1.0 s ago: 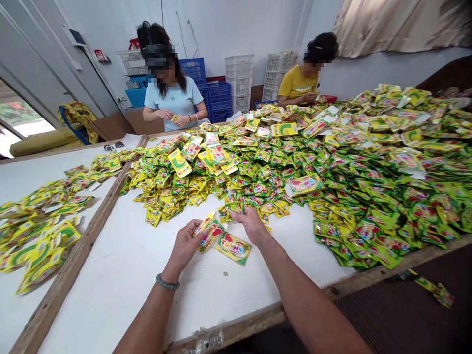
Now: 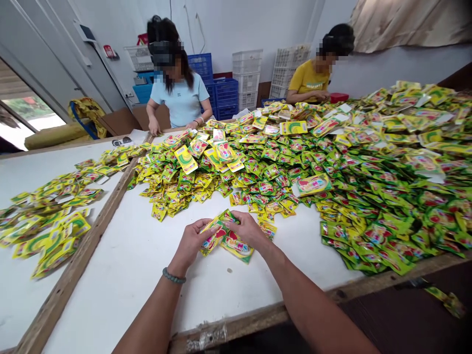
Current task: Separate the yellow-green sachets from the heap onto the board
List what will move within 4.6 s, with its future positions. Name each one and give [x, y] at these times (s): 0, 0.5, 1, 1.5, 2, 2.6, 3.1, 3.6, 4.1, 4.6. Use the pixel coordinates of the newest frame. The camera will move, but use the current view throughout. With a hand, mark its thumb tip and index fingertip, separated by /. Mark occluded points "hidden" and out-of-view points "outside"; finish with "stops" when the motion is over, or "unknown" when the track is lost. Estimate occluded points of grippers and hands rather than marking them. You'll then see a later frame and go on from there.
yellow-green printed carton: [237, 247] [237, 247] [237, 247] [237, 247] [237, 247] [237, 247] [235, 270] [229, 263] [227, 241] [227, 239]
small yellow sachet: [268, 230] [268, 230] [268, 230] [268, 230] [263, 237] stops
small green sachet: hidden hidden hidden hidden hidden hidden [253, 205] [239, 217] [239, 214] [238, 219]
left hand: [217, 228]/[218, 222] [212, 227]/[213, 222] [217, 232]/[216, 225] [216, 231]/[216, 225] [162, 224]/[153, 219] [220, 232]/[219, 233] [250, 264]/[244, 252] [228, 264]/[215, 259] [234, 251]/[219, 242] [230, 240]/[231, 229]
right hand: [225, 221]/[227, 224] [224, 222]/[227, 220] [218, 226]/[217, 237] [216, 232]/[215, 222] [249, 230]/[255, 221] [255, 196]/[249, 186] [248, 199]/[246, 198] [241, 221]/[238, 220] [237, 214]/[238, 212] [234, 221]/[237, 218]

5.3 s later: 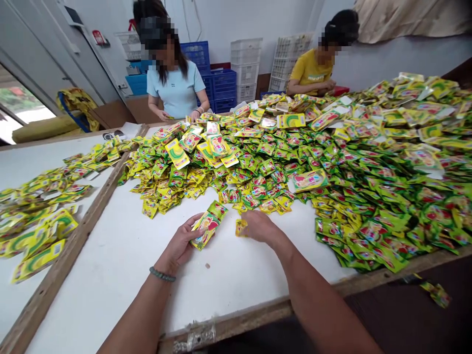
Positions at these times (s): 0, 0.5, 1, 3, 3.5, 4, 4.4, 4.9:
yellow-green printed carton: [204, 230] [214, 240] [219, 242] hidden hidden hidden hidden hidden
small yellow sachet: [241, 228] [233, 224] [235, 232] hidden hidden hidden hidden hidden
bunch of green sachets: hidden hidden hidden [246, 206] [228, 212] [225, 211] [237, 202] [230, 209]
left hand: [207, 230]/[206, 214] [214, 236]/[216, 224] [219, 239]/[220, 228] [227, 198]/[228, 195] [222, 215]/[215, 211] [220, 212]/[215, 208] [219, 172]/[221, 155] [229, 153]/[214, 145]
right hand: [242, 230]/[245, 223] [228, 226]/[228, 222] [228, 238]/[228, 232] [249, 213]/[246, 201] [228, 207]/[234, 209] [222, 212]/[222, 210] [231, 205]/[233, 201] [226, 213]/[230, 212]

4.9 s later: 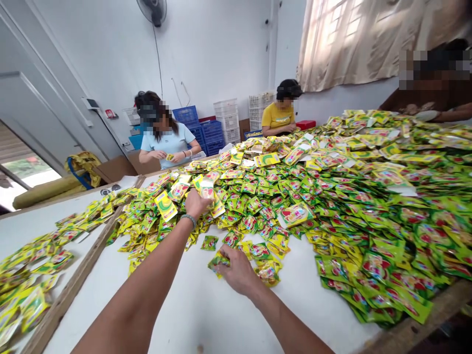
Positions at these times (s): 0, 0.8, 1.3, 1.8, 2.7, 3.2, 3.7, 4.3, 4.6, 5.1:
yellow-green printed carton: [206, 194] [206, 289] [206, 298] [199, 298] [148, 332] hidden hidden hidden hidden hidden
bunch of green sachets: [220, 262] [227, 261] [218, 263] [209, 267] hidden hidden hidden hidden hidden hidden
bunch of yellow-green sachets: hidden hidden hidden hidden hidden [217, 264] [215, 258] [213, 277] [215, 278] [220, 254]
left hand: [215, 198]/[200, 192] [206, 282]/[209, 267] [210, 290]/[211, 272] [206, 286]/[208, 270] [147, 304]/[148, 297] [190, 259]/[196, 239] [208, 260]/[209, 262] [205, 273]/[207, 281] [215, 285]/[211, 288] [210, 207]/[204, 200]
right hand: [215, 268]/[220, 265] [219, 261]/[222, 255] [211, 267]/[216, 266] [212, 269]/[211, 264] [207, 274]/[202, 259] [222, 271]/[216, 267] [222, 251]/[221, 252] [217, 266]/[213, 266] [212, 276]/[215, 273] [218, 258]/[219, 256]

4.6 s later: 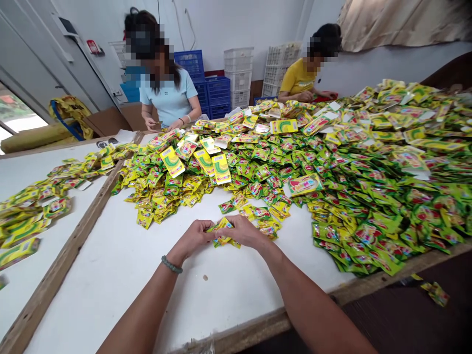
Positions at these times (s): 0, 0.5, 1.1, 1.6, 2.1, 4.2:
yellow-green printed carton: [221, 169] [223, 169] [213, 180] [222, 272] [212, 246] hidden
bunch of yellow-green sachets: [221, 230] [227, 212] [228, 213] [234, 206] hidden hidden
left hand: [222, 235]/[218, 237] [220, 168]/[214, 160] [216, 181]/[217, 180] [219, 231]/[210, 229] [215, 240]/[214, 235] unknown
right hand: [219, 228]/[221, 227] [226, 215]/[226, 213] [227, 216]/[229, 217] [233, 205]/[235, 203] unknown

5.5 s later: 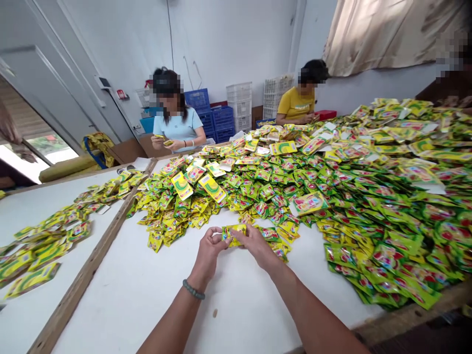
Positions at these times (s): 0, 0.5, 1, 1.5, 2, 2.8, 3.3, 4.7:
yellow-green printed carton: [212, 188] [215, 188] [222, 217] [225, 263] [222, 266] [213, 268] [213, 268] hidden
bunch of yellow-green sachets: [234, 235] [237, 232] [244, 226] [236, 241] hidden hidden hidden hidden
left hand: [232, 239]/[223, 232] [207, 199]/[216, 185] [224, 226]/[220, 218] [234, 270]/[228, 258] [232, 271]/[227, 261] [224, 270]/[221, 263] [225, 269]/[222, 262] [71, 259]/[50, 256]
right hand: [232, 231]/[233, 228] [234, 230]/[236, 227] [239, 226]/[238, 220] [232, 247]/[233, 245] [227, 245]/[224, 244] [224, 248]/[223, 248] [223, 250]/[222, 250] [213, 262]/[203, 260]

